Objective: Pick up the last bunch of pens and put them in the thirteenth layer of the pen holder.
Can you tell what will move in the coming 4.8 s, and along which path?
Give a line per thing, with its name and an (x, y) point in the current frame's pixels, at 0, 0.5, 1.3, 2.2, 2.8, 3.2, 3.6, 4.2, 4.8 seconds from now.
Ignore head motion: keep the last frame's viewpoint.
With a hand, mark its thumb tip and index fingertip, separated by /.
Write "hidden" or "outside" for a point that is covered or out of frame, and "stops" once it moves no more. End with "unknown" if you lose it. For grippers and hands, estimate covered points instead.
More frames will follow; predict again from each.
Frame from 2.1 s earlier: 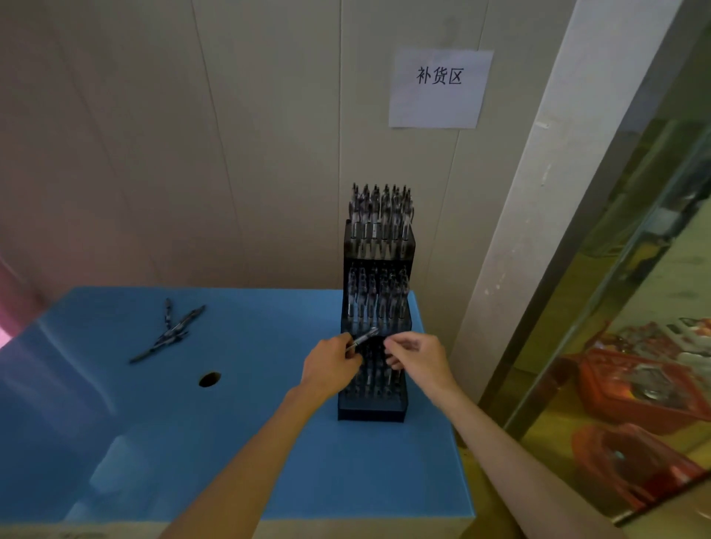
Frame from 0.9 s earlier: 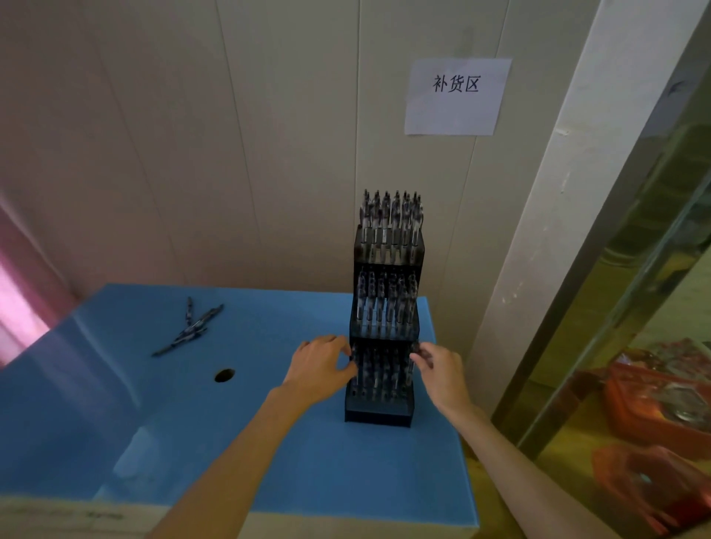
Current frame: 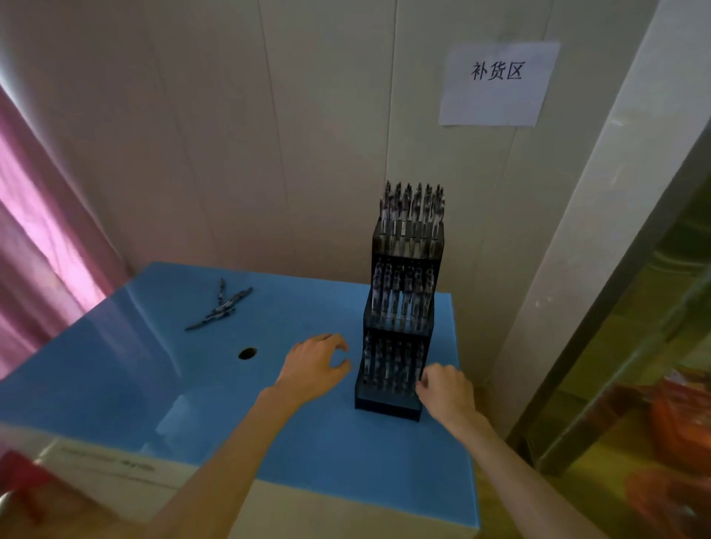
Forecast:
left hand: (348, 357)/(344, 345) (277, 373)/(275, 348) (89, 359)/(97, 338) (186, 313)/(185, 306) (192, 325)/(201, 320) (193, 299)/(211, 285) (194, 295)/(213, 286) (212, 290)/(215, 288) (215, 295)/(237, 291)
right hand: (421, 380)/(427, 389) (325, 383)/(330, 361) (161, 358)/(179, 340) (208, 300)/(220, 292) (225, 303)/(228, 298) (236, 310)/(236, 305) (244, 314)/(243, 309) (252, 311)/(250, 306) (256, 314)/(255, 309)

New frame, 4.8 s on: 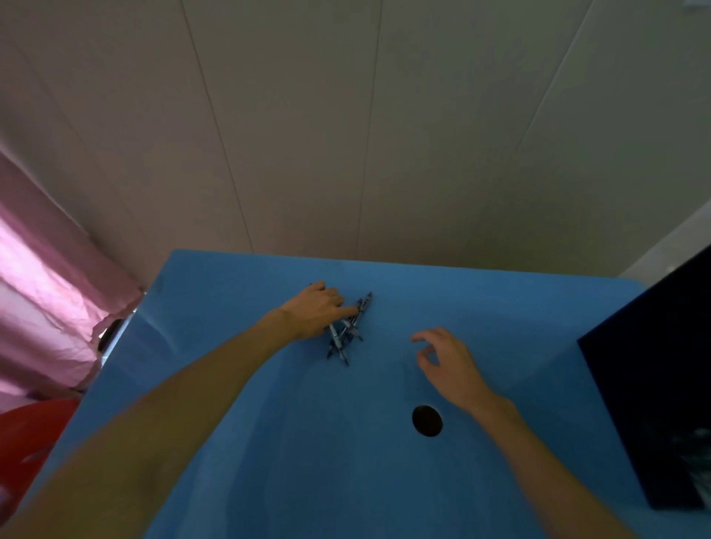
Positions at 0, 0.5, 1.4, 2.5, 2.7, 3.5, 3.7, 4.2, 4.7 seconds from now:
bunch of black gel pens: (343, 327) (338, 328) (325, 336) (254, 316) (257, 313) (272, 333) (294, 332) (434, 369) outside
left hand: (322, 313)/(354, 302) (320, 312)/(347, 301) (315, 331)/(313, 323) (268, 306)/(257, 339) (275, 309)/(265, 328) (281, 345)/(269, 362) (298, 349)/(284, 366) (429, 412)/(413, 423) outside
right hand: (419, 351)/(411, 339) (423, 356)/(413, 345) (418, 369)/(408, 358) (353, 357)/(343, 347) (356, 362)/(346, 355) (368, 367)/(358, 357) (376, 372)/(368, 360) (523, 452)/(514, 427) outside

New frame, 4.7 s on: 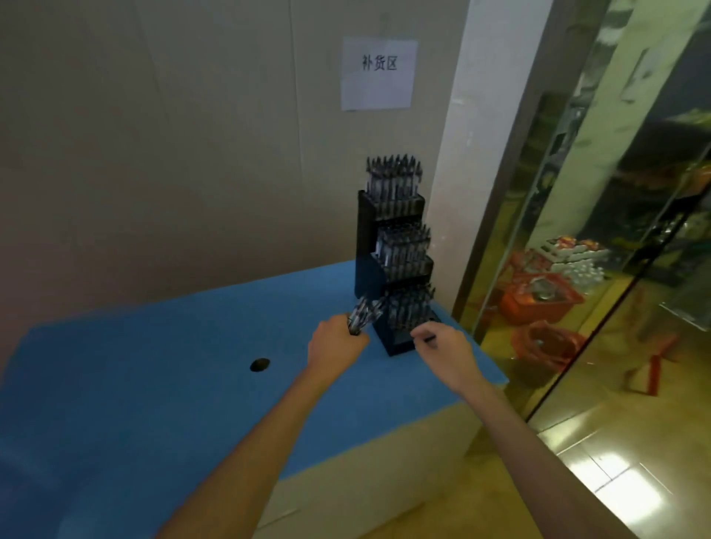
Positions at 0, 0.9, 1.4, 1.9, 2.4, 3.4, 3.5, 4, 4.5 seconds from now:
bunch of black gel pens: (362, 316) (414, 325) (384, 327) (368, 316) (372, 312) (389, 306) (383, 310) (374, 306) (376, 312)
black gel pen: hidden hidden (406, 316) (412, 301) (403, 316) hidden hidden hidden hidden
black gel pen: hidden hidden hidden hidden hidden (400, 294) (407, 289) (417, 301) (411, 313)
left hand: (360, 339)/(350, 340) (420, 341)/(421, 347) (393, 346)/(388, 349) (370, 332)/(368, 338) (373, 329)/(370, 332) (394, 321)/(393, 326) (391, 322)/(388, 329) (378, 320)/(376, 325) (380, 325)/(377, 331)
right hand: (417, 339)/(412, 335) (425, 328)/(423, 331) (414, 305)/(413, 307) (410, 293)/(429, 302) (398, 311)/(408, 320) (404, 291)/(399, 294) (415, 277)/(411, 280) (415, 291)/(417, 296) (409, 305)/(414, 312)

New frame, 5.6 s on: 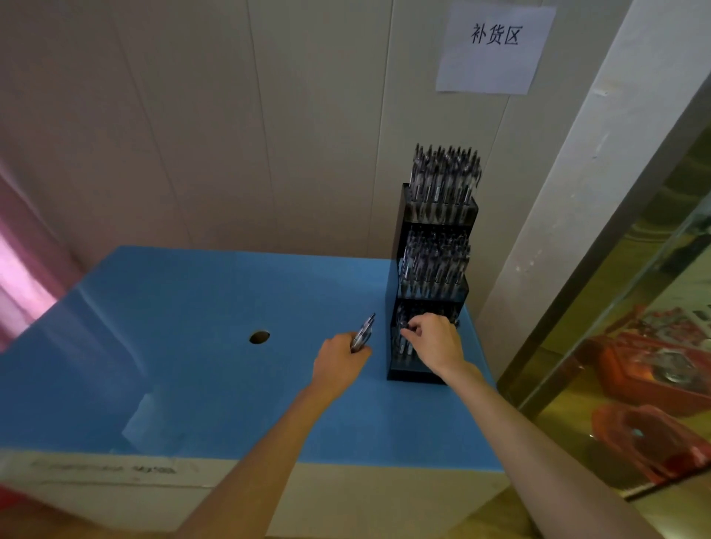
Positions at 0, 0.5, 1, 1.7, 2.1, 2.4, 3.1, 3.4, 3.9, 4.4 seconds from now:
bunch of black gel pens: (362, 335) (379, 334) (370, 328) (382, 318) (388, 318) (390, 320) (416, 323) (448, 327) (444, 333) (435, 343)
black gel pen: hidden hidden (430, 324) (425, 336) (426, 338) (423, 344) hidden hidden hidden hidden
left hand: (365, 349)/(352, 356) (381, 348)/(381, 353) (368, 349)/(360, 352) (377, 336)/(372, 339) (381, 339)/(376, 341) (383, 341)/(378, 342) (410, 345)/(405, 338) (412, 347)/(399, 337) (392, 332)/(385, 321) (392, 330)/(386, 318)
right hand: (403, 327)/(411, 340) (384, 333)/(385, 338) (441, 310)/(440, 316) (423, 329)/(429, 337) (425, 332)/(439, 347) (421, 336)/(438, 354) (427, 314)/(421, 316) (458, 311)/(455, 315) (443, 321)/(448, 332) (431, 337)/(444, 354)

